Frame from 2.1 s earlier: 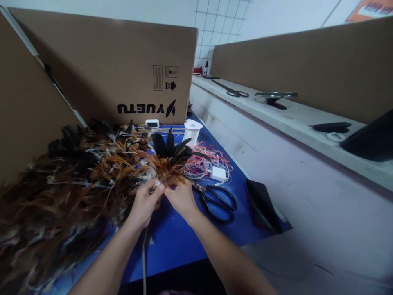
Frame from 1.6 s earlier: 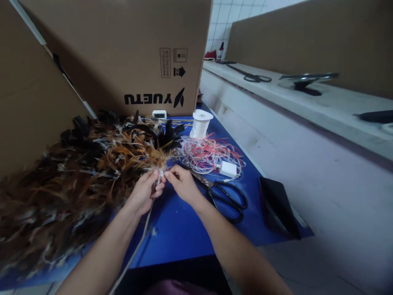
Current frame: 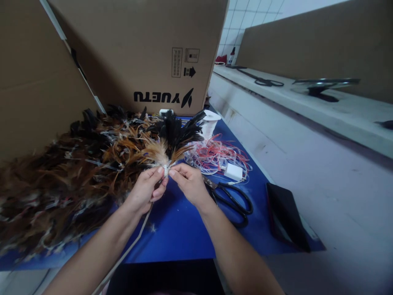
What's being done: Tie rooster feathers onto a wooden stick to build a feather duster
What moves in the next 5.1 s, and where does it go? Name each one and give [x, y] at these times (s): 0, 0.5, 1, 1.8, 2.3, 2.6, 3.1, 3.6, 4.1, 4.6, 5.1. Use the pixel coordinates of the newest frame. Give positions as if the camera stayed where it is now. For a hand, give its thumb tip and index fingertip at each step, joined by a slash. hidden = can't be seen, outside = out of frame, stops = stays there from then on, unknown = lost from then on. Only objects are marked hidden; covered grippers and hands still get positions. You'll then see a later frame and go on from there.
feather duster on wooden stick: [166, 159] [166, 159] [170, 161] [173, 161] [172, 163] [174, 163] [171, 163] [171, 164] stops
left hand: [166, 167]/[165, 180] [166, 167]/[167, 177] [169, 169]/[165, 168] [175, 176]/[174, 172] [172, 172]/[171, 173] [174, 173]/[173, 175] [170, 173]/[172, 175] [168, 173]/[171, 172] [171, 173]/[171, 179] [171, 175]/[168, 176] [173, 178]/[175, 182]
right hand: [170, 171]/[170, 175] [171, 171]/[171, 175] [173, 172]/[173, 175] [175, 173]/[174, 177] [180, 165]/[178, 165] [174, 171]/[173, 171] [176, 173]/[172, 175] [175, 177]/[172, 179] stops

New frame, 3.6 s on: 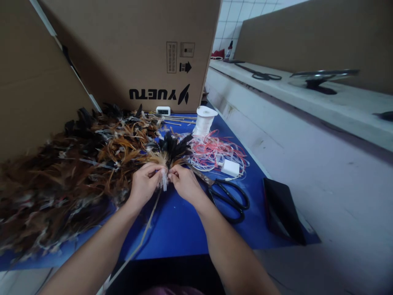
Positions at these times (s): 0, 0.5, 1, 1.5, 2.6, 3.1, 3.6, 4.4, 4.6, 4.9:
left hand: [164, 170]/[166, 170] [167, 170]/[167, 177] [167, 173]/[164, 174] [169, 176]/[171, 179] [169, 181]/[169, 184] [169, 180]/[167, 183] [168, 180]/[168, 183] [166, 183]/[164, 182] [166, 185]/[167, 186] [166, 185]/[168, 187]
right hand: [171, 175]/[168, 177] [171, 176]/[169, 180] [170, 175]/[168, 177] [172, 174]/[168, 178] [169, 174]/[163, 173] [170, 175]/[164, 172] [173, 174]/[170, 176] [173, 183]/[170, 186] [173, 176]/[165, 175] [173, 179]/[166, 175]

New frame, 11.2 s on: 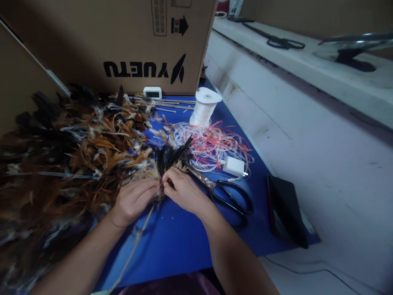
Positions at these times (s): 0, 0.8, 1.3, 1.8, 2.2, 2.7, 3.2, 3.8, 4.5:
feather duster on wooden stick: [165, 170] [164, 171] [163, 173] [162, 175] [162, 174] [161, 173] [159, 171] [161, 157] [211, 137]
left hand: [153, 194]/[160, 189] [155, 193]/[161, 188] [156, 189]/[159, 187] [154, 184]/[157, 185] [152, 183]/[154, 184] [152, 183]/[154, 185] [151, 181]/[151, 182] [148, 183]/[147, 177] [152, 210]/[155, 222]
right hand: [168, 184]/[164, 185] [170, 185]/[162, 181] [171, 186]/[167, 188] [172, 184]/[170, 187] [173, 185]/[170, 187] [172, 183]/[170, 186] [178, 171]/[176, 171] [155, 182]/[154, 181] [195, 159]/[191, 158]

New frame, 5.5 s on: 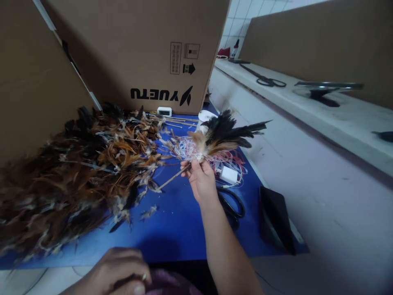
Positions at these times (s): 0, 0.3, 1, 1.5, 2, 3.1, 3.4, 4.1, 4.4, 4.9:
feather duster on wooden stick: [209, 145] [201, 145] [196, 147] [220, 142] [178, 151] [171, 164] [172, 163] [162, 163] [148, 156] [150, 156]
broken piece of wooden stick: [144, 278] [155, 217] [166, 151] [171, 122] hidden hidden hidden hidden hidden hidden
right hand: [193, 159]/[192, 159] [184, 163]/[185, 163] [183, 162]/[184, 163] [200, 157]/[198, 159] [176, 171]/[170, 173] [174, 171]/[177, 178] [176, 170]/[176, 178] [175, 167]/[174, 172] [157, 187]/[156, 195] [153, 189]/[153, 200]

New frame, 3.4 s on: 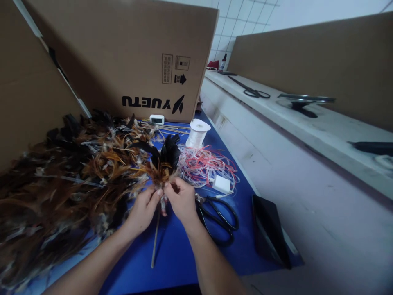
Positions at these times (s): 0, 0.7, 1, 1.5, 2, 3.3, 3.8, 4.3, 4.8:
feather duster on wooden stick: [163, 175] [152, 176] [137, 169] [139, 168] [138, 169] [146, 156] [128, 149] [123, 147] [85, 141]
small brown feather tuft: hidden hidden hidden hidden hidden hidden [106, 159] [130, 173] [157, 190]
left hand: [162, 191]/[163, 201] [157, 185]/[160, 189] [142, 177]/[149, 180] [146, 179]/[146, 190] [145, 180]/[145, 191] [129, 194]/[140, 201] [112, 186]/[122, 195] [112, 181]/[123, 190] [92, 170]/[106, 171]
right hand: [167, 183]/[168, 192] [166, 179]/[166, 184] [146, 203]/[146, 212] [142, 205]/[142, 217] [139, 207]/[140, 218] [143, 187]/[146, 189] [107, 164]/[110, 161] [138, 179]/[144, 183] [163, 188]/[160, 186]

